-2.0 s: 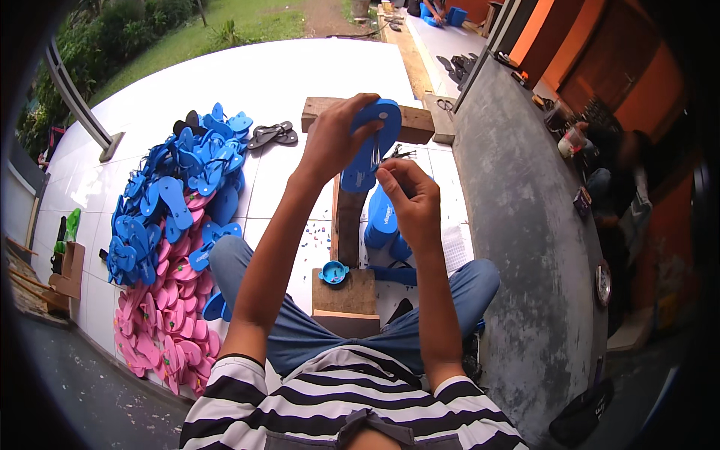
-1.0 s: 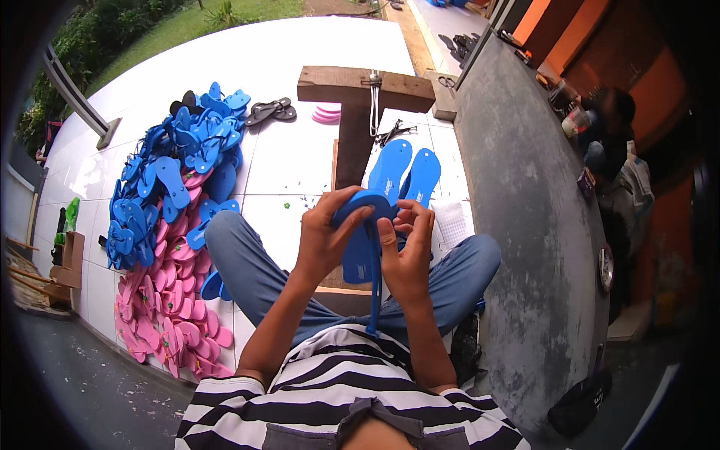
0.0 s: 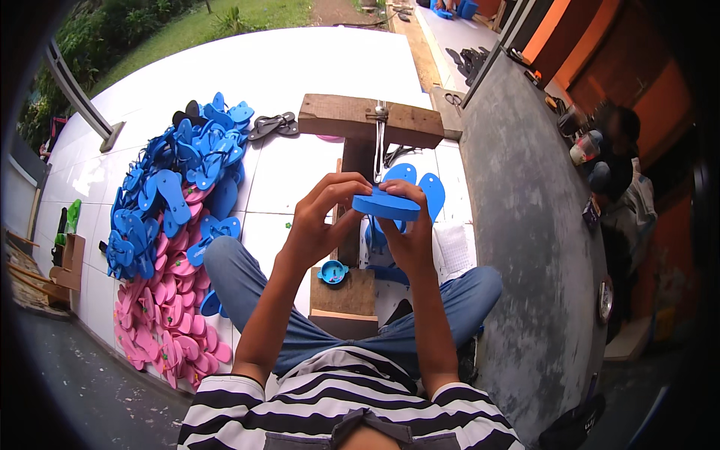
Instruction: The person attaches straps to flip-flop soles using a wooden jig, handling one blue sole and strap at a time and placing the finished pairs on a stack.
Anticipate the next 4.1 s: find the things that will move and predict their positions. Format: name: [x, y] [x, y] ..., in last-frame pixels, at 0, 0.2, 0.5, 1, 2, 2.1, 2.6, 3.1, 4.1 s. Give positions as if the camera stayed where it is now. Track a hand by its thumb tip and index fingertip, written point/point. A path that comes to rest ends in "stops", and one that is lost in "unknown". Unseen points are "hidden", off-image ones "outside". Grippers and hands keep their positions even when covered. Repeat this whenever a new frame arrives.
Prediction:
blue flip-flop sole: [384, 210] [383, 204] [387, 195] [388, 135] stops
blue flip-flop strap: [369, 236] [357, 227] [373, 222] [355, 200] [364, 223] [363, 224] [359, 207] [362, 215] [364, 209]
left hand: [367, 213]/[365, 188] [365, 202]/[365, 181] [368, 194]/[365, 171] [357, 185]/[352, 180] [332, 250]/[336, 241] [310, 243]/[315, 231] [350, 221]/[345, 199] [327, 246]/[329, 239] [339, 151]/[344, 153]
right hand: [376, 212]/[389, 194] [381, 205]/[395, 188] [383, 198]/[401, 179] [371, 199]/[402, 183] [380, 260]/[383, 253] [397, 258]/[399, 254] [375, 231]/[384, 219] [381, 249]/[382, 243] [391, 186]/[382, 182]

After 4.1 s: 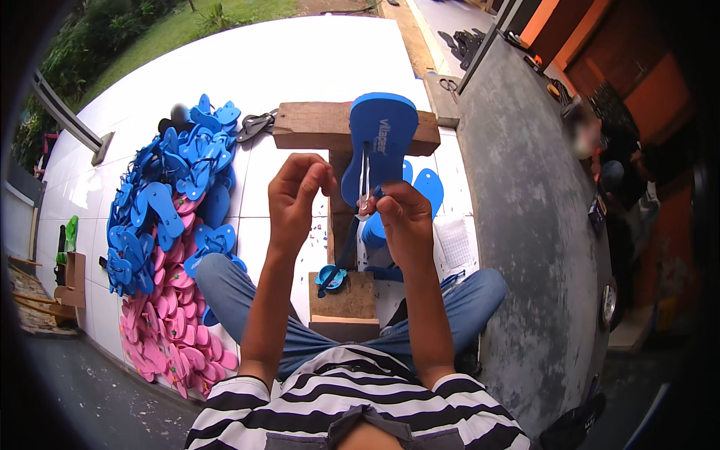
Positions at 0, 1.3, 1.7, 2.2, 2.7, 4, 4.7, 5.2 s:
blue flip-flop sole: [378, 146] [382, 224] [356, 235] [351, 238] [346, 229] [353, 138] [350, 149] [350, 152]
blue flip-flop strap: [354, 231] [340, 322] [330, 301] [368, 331] [340, 284] hidden [358, 215] [351, 218]
left hand: [323, 169]/[330, 168] [386, 227]/[389, 217] [346, 220]/[349, 221] [339, 218]/[332, 204] [356, 241]/[325, 228] [345, 141]/[309, 105] [373, 244]/[377, 234] [335, 134]/[313, 103]
right hand: [384, 205]/[374, 198] [368, 229]/[376, 206] [350, 263]/[368, 256] [360, 274]/[369, 273] [374, 229]/[381, 213] [362, 180]/[384, 179] [397, 223]/[388, 218] [383, 200]/[366, 213]

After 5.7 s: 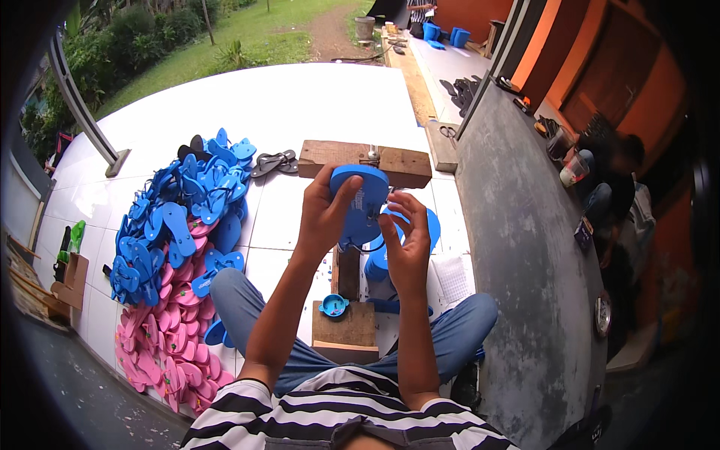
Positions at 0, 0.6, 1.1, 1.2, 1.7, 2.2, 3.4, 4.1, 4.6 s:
blue flip-flop sole: [359, 205] [353, 288] [336, 296] [335, 294] [347, 292] [347, 288] [358, 282] [307, 253] [303, 226]
blue flip-flop strap: [367, 234] [356, 308] [346, 303] [345, 298] [355, 289] [349, 279] hidden hidden hidden
blue flip-flop with strap: [386, 305] [386, 305] [386, 305] [397, 301] [393, 312] [410, 284] [376, 291] [323, 254] [304, 217]
left hand: [360, 180]/[360, 178] [359, 274]/[349, 263] [318, 272]/[308, 271] [303, 271]/[302, 275] [308, 298]/[316, 297] [338, 325]/[333, 308] [353, 347]/[339, 313] [301, 276]/[300, 272] [305, 259]/[298, 261]
right hand: [386, 211]/[389, 195] [360, 299]/[371, 276] [388, 316]/[393, 310] [406, 319]/[417, 310] [404, 324]/[408, 316] [431, 331]/[438, 310] [357, 343]/[353, 313] [322, 320]/[317, 296] [380, 278]/[386, 269]

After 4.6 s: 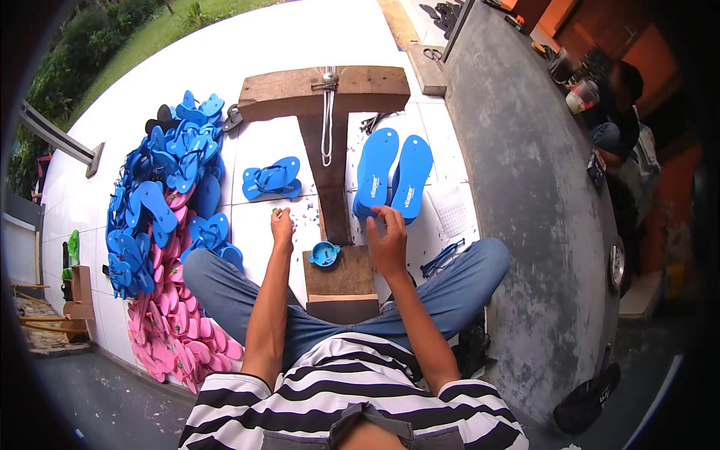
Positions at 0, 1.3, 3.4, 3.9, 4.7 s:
blue flip-flop sole: [377, 168] [338, 206] [326, 111] stops
blue flip-flop sole: [412, 177] hidden [340, 173] [327, 150] [342, 122]
left hand: [288, 207]/[282, 209] [340, 231]/[337, 207] [330, 187]/[316, 161] [327, 173]/[308, 147] [333, 182]/[323, 166]
right hand: [367, 221]/[373, 210] [359, 227]/[373, 203] [359, 188]/[375, 163] [352, 176]/[375, 138] [343, 182]/[359, 159]

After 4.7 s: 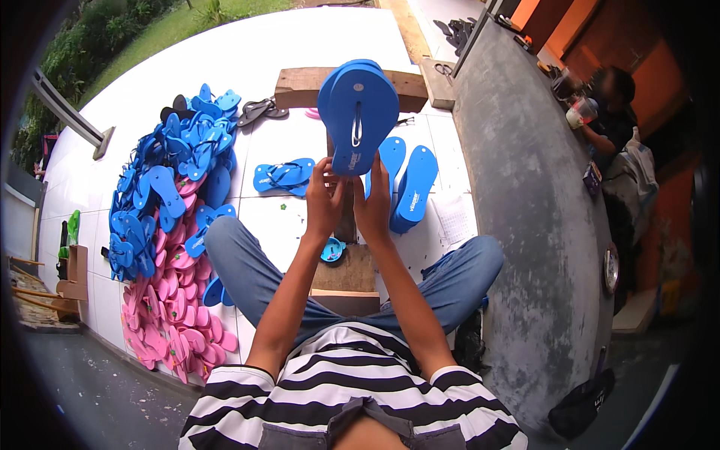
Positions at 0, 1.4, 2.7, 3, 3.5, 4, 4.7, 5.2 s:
blue flip-flop strap: hidden hidden [435, 193] [381, 239] [359, 253] [360, 262] [358, 272] [377, 288]
blue flip-flop strap: hidden hidden [439, 189] [402, 240] [367, 254] [369, 261] [365, 271] [382, 288]
bundle of blue straps: hidden hidden hidden [471, 250] [471, 250] [465, 264] [437, 255] [403, 264]
left hand: [345, 178]/[337, 162] [348, 249]/[342, 235] [418, 223]/[413, 191] [393, 206]/[398, 198] [358, 201]/[367, 215] [370, 210]/[375, 221] [371, 219]/[373, 230] [393, 261]/[387, 254]
right hand: [355, 177]/[372, 157] [458, 302]/[458, 304] [440, 210]/[445, 189] [404, 219]/[400, 208] [533, 253]/[530, 252] [459, 287]/[466, 285] [439, 265]/[447, 253] [415, 277]/[424, 268]

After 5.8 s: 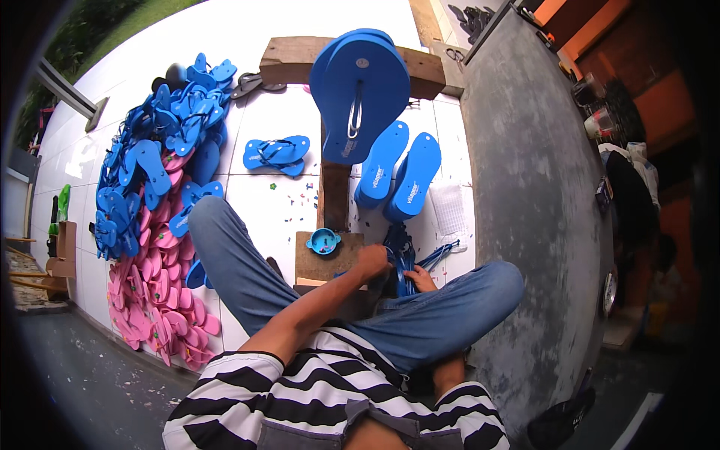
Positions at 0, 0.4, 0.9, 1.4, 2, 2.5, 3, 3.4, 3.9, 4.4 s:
blue flip-flop strap: [388, 261] [391, 258] [383, 256] [383, 255] [342, 272] [356, 243] [349, 227] [331, 223] [258, 225] [309, 195]
blue flip-flop strap: [391, 263] [394, 260] [387, 257] [386, 257] [347, 273] [362, 243] [355, 229] [363, 225] [429, 235] [342, 212]
bundle of blue straps: [401, 259] [398, 258] [380, 273] stops
left hand: [386, 263]/[379, 249] [392, 259]/[383, 252] [389, 257]/[383, 253] [389, 258]/[379, 244] [380, 263]/[372, 249] [369, 237]/[370, 227] [357, 211]/[369, 181] [334, 205]/[343, 203] [268, 209]/[275, 207] [342, 182]/[335, 179]
right hand: [405, 270]/[405, 268] [408, 267]/[407, 262] [431, 259]/[442, 255] [425, 267]/[428, 261] [441, 318]/[443, 316] [504, 275]/[507, 270] [362, 214]/[359, 204] [370, 201]/[361, 207] [445, 202]/[424, 216] [349, 212]/[351, 193]

